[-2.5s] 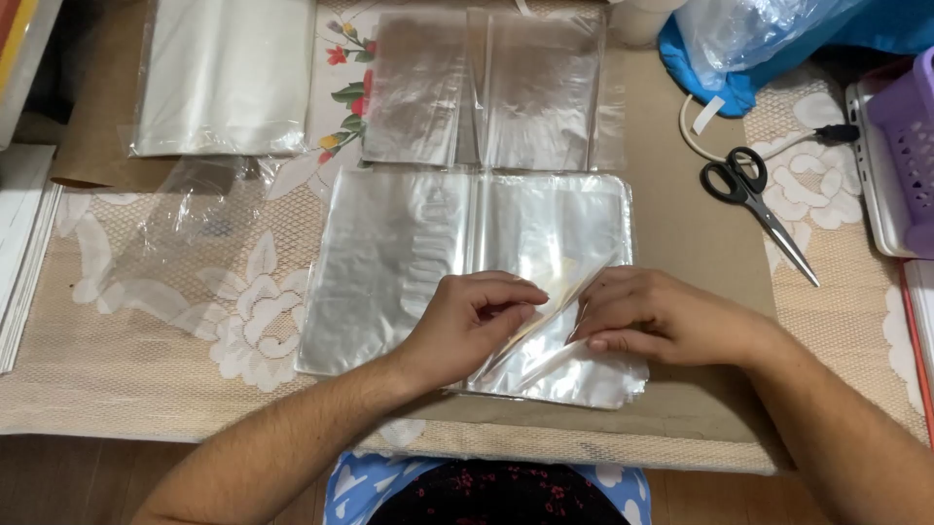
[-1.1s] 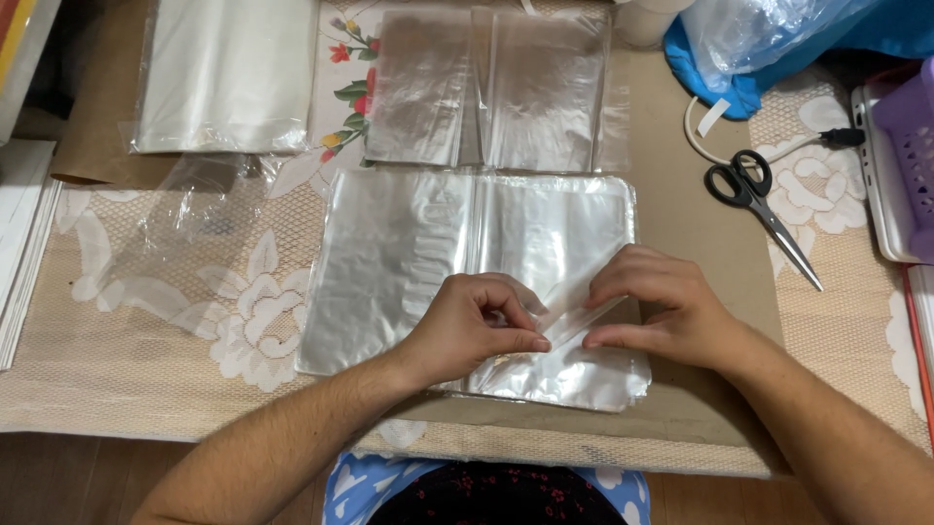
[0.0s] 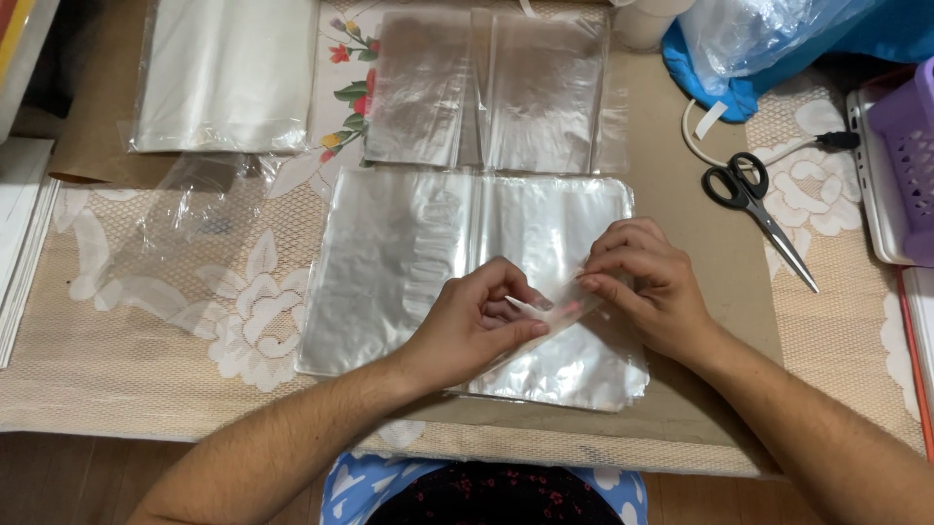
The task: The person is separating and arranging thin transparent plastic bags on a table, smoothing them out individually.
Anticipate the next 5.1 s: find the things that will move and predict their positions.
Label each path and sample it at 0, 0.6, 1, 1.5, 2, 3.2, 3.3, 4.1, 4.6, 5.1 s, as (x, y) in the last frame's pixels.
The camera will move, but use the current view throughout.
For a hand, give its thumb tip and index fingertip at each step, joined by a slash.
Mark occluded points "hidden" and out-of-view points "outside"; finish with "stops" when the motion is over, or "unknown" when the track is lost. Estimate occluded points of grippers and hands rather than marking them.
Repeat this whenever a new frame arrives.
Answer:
left hand: (543, 328)/(529, 302) (517, 323)/(558, 322) (550, 360)/(557, 340) (548, 357)/(539, 342) (548, 343)/(544, 333) (555, 372)/(554, 347) (547, 355)/(549, 347) (552, 351)/(585, 293) (592, 287)/(603, 143) (519, 211)/(569, 179)
right hand: (581, 274)/(579, 272) (585, 378)/(580, 363) (579, 330)/(566, 329) (593, 347)/(595, 310) (585, 300)/(582, 275) (583, 325)/(573, 332) (587, 318)/(577, 322) (642, 249)/(584, 287) (586, 256)/(581, 242) (592, 222)/(584, 212)

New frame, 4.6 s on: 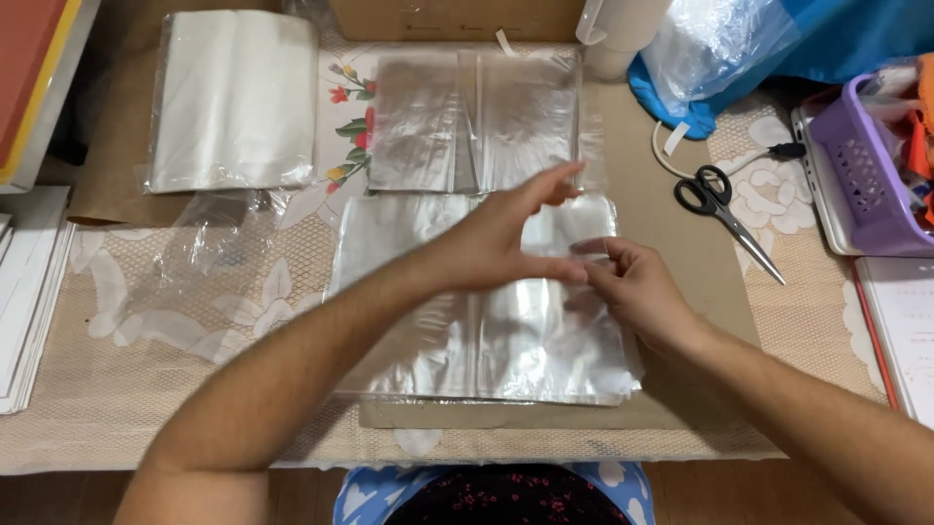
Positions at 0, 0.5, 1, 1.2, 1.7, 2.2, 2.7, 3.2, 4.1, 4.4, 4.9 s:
bunch of clear plastic bags: (480, 296) (485, 280) (490, 280) (491, 283) (489, 326) (486, 300) (437, 114) (484, 119) stops
left hand: (582, 288)/(581, 164) (512, 227)/(553, 196) (400, 226)/(412, 209) (387, 214)/(394, 205) (372, 268)/(355, 246) (374, 319)/(368, 291) (319, 100)/(307, 70) (385, 106)/(376, 80) (487, 112)/(477, 64) (511, 149)/(497, 105) (518, 120)/(488, 42)
right hand: (574, 264)/(568, 252) (578, 232)/(569, 224) (609, 197)/(602, 196) (603, 212)/(600, 214) (587, 255)/(586, 249) (578, 255)/(578, 243) (541, 92)/(542, 93) (579, 96)/(587, 88) (555, 107)/(562, 59) (541, 125)/(561, 94) (559, 142)/(574, 87)

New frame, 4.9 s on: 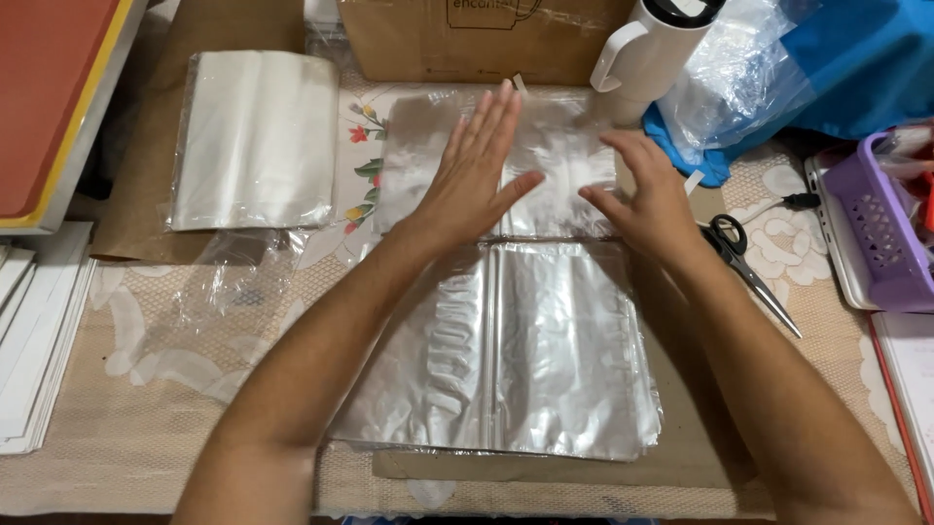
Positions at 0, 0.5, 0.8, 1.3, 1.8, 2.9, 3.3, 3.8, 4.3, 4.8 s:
left hand: (544, 175)/(515, 95) (569, 470)/(577, 392) (573, 470)/(575, 390) (522, 348)/(503, 313) (527, 349)/(529, 283) (546, 374)/(538, 364) (527, 345)/(516, 326) (564, 389)/(552, 357) (547, 376)/(544, 303) (538, 366)/(560, 347)
right hand: (581, 190)/(597, 138) (621, 420)/(596, 384) (610, 401)/(605, 393) (628, 409)/(615, 387) (598, 398)/(595, 394) (580, 351)/(580, 334) (587, 334)/(591, 336) (578, 320)/(579, 318) (580, 319)/(582, 291) (607, 422)/(596, 400)

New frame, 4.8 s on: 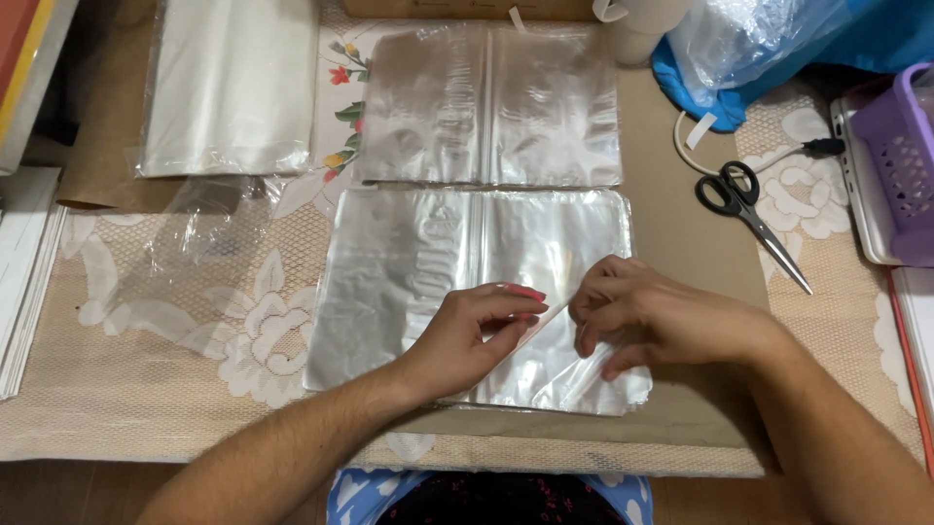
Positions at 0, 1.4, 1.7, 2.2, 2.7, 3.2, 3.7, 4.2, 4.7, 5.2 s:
left hand: (525, 323)/(549, 303) (528, 303)/(535, 315) (526, 315)/(550, 304) (526, 322)/(523, 246) (549, 360)/(550, 329) (536, 319)/(540, 319) (535, 316)/(534, 310) (539, 336)/(534, 321) (526, 310)/(510, 283) (535, 322)/(546, 315)
right hand: (596, 381)/(585, 358) (579, 306)/(582, 300) (577, 289)/(582, 285) (616, 362)/(595, 344) (578, 344)/(580, 338) (583, 332)/(574, 280) (578, 301)/(579, 275) (578, 303)/(579, 291) (591, 316)/(599, 310) (576, 287)/(579, 277)

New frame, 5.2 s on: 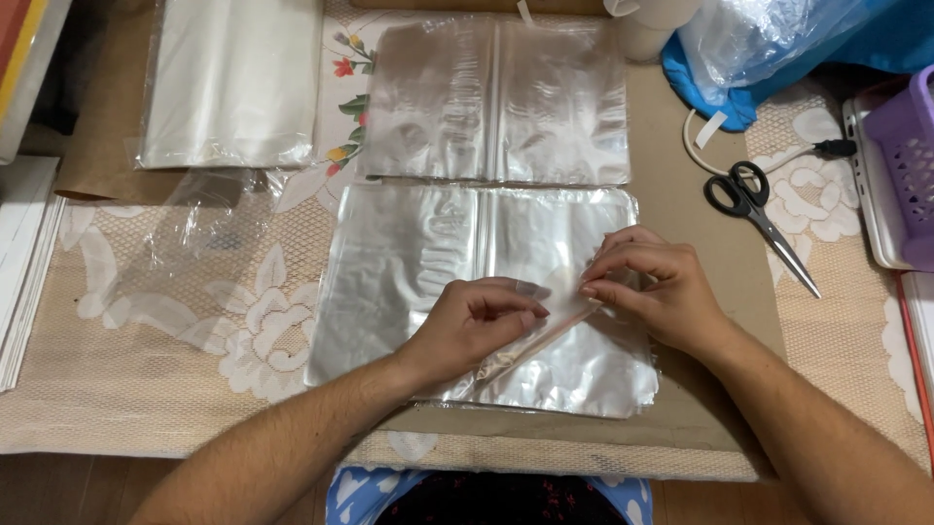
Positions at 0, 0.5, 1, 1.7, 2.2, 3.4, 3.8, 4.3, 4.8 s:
bunch of clear plastic bags: (479, 287) (480, 286) (477, 287) (476, 288) (479, 287) (478, 289) (476, 290) (493, 295) (503, 301)
left hand: (539, 321)/(551, 314) (548, 334)/(538, 320) (526, 310)/(512, 234) (540, 320)/(535, 314) (528, 309)/(552, 297) (555, 363)/(554, 330) (538, 332)/(536, 327) (539, 353)/(572, 301) (571, 306)/(563, 151)
right hand: (581, 285)/(585, 276) (581, 298)/(587, 288) (587, 298)/(593, 293) (602, 319)/(608, 310) (584, 371)/(586, 364) (581, 336)/(584, 331) (628, 255)/(629, 291) (598, 242)/(564, 274) (590, 268)/(568, 249)

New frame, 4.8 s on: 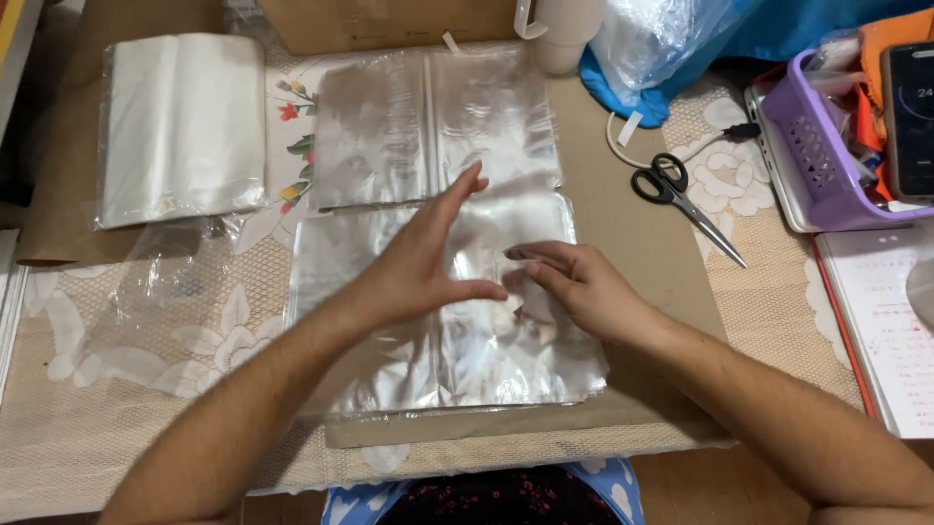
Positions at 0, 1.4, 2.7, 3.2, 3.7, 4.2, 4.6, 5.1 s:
bunch of clear plastic bags: (444, 303) (433, 151) (424, 128) stops
left hand: (506, 300)/(479, 162) (335, 145)/(315, 107) (510, 392)/(504, 341) (511, 413)/(508, 337) (513, 411)/(508, 342) (482, 327)/(480, 318) (477, 311)/(465, 298) (487, 331)/(487, 321)
right hand: (524, 263)/(505, 250) (537, 125)/(537, 124) (566, 363)/(552, 346) (551, 370)/(524, 340) (533, 357)/(528, 346) (552, 302)/(556, 248) (533, 300)/(537, 292) (526, 284)/(527, 280)

